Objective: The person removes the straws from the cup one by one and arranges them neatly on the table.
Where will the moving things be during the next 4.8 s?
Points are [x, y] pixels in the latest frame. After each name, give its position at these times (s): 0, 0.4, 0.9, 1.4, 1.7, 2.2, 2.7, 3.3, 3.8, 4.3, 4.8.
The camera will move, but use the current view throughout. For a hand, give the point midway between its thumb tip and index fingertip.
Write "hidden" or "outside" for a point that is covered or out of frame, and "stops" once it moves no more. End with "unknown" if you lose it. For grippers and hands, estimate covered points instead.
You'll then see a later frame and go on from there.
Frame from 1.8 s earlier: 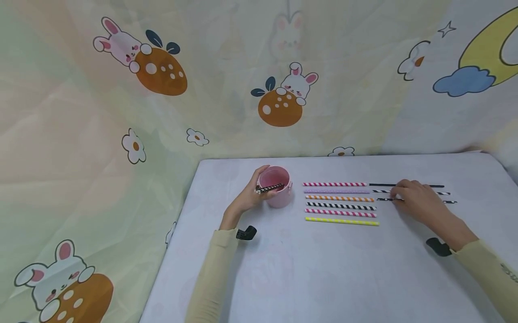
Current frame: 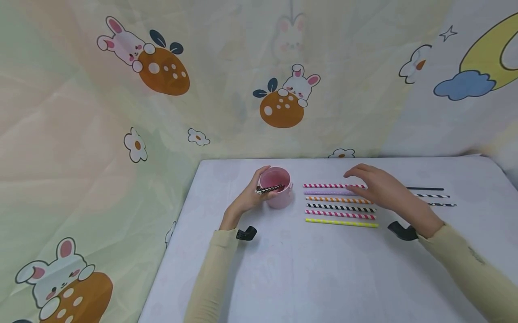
black and white striped straw: [270, 188] [270, 188] [270, 188] [270, 188] [270, 188] [268, 189] [265, 187] [265, 186] [271, 181] [285, 173] [305, 166]
right hand: [350, 186] [332, 183] [310, 183] [289, 184] [280, 187] [271, 191] [268, 188] [269, 188] [270, 183] [280, 175] [295, 169]

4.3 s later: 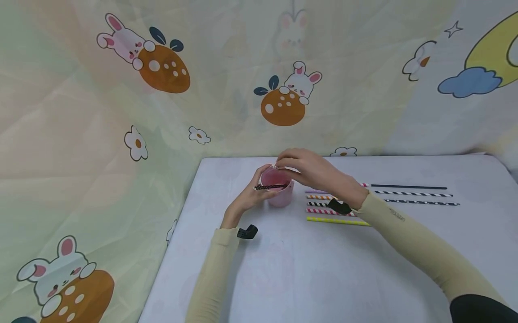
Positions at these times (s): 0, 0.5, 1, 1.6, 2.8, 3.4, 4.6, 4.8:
black and white striped straw: [287, 172] [306, 165] [331, 170] [353, 182] [408, 201] [419, 207] stops
right hand: [281, 174] [296, 168] [317, 173] [335, 183] [389, 204] [408, 211] [419, 215] [419, 215]

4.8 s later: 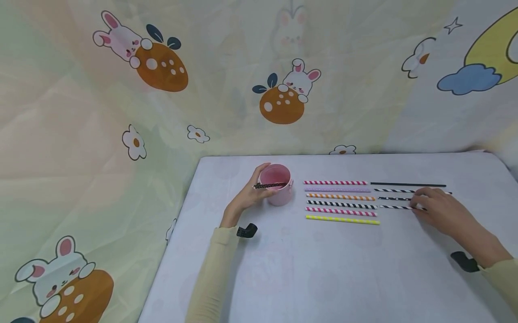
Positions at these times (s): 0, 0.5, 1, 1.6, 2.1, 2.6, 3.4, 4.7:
right hand: [418, 212] [418, 212] [416, 211] [395, 198] [364, 186] [330, 179] [282, 181] [268, 185]

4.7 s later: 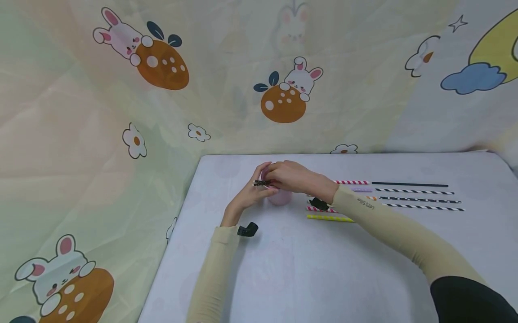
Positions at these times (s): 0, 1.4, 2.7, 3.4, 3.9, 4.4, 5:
black patterned straw: [268, 183] [301, 172] [371, 183] [410, 210] [428, 215] stops
right hand: [269, 185] [290, 176] [354, 185] [395, 213] [421, 221] [426, 222] [426, 222]

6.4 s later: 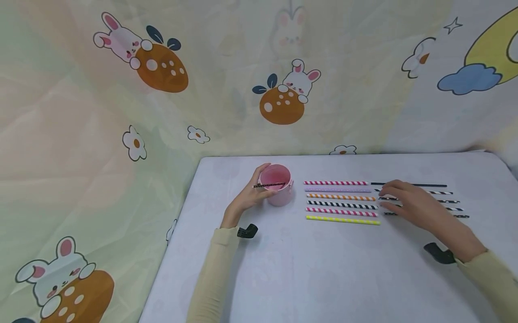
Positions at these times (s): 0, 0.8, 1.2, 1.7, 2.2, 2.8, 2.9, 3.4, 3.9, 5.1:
black dotted straw: [270, 185] [270, 185] [270, 185] [270, 185] [270, 185] [268, 185] [268, 186] [267, 185] [265, 183] [290, 171]
right hand: [385, 204] [348, 188] [323, 182] [298, 176] [279, 181] [272, 185] [271, 185] [270, 187] [270, 187] [284, 174]

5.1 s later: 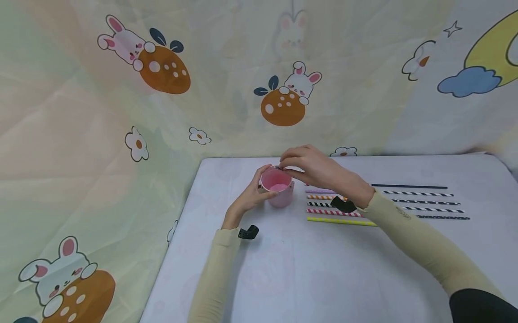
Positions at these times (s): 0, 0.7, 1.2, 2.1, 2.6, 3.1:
black dotted straw: [291, 172] [324, 172] [349, 184] [398, 210] [414, 220] [425, 227]
right hand: [285, 175] [313, 175] [340, 188] [386, 214] [406, 225] [425, 232]

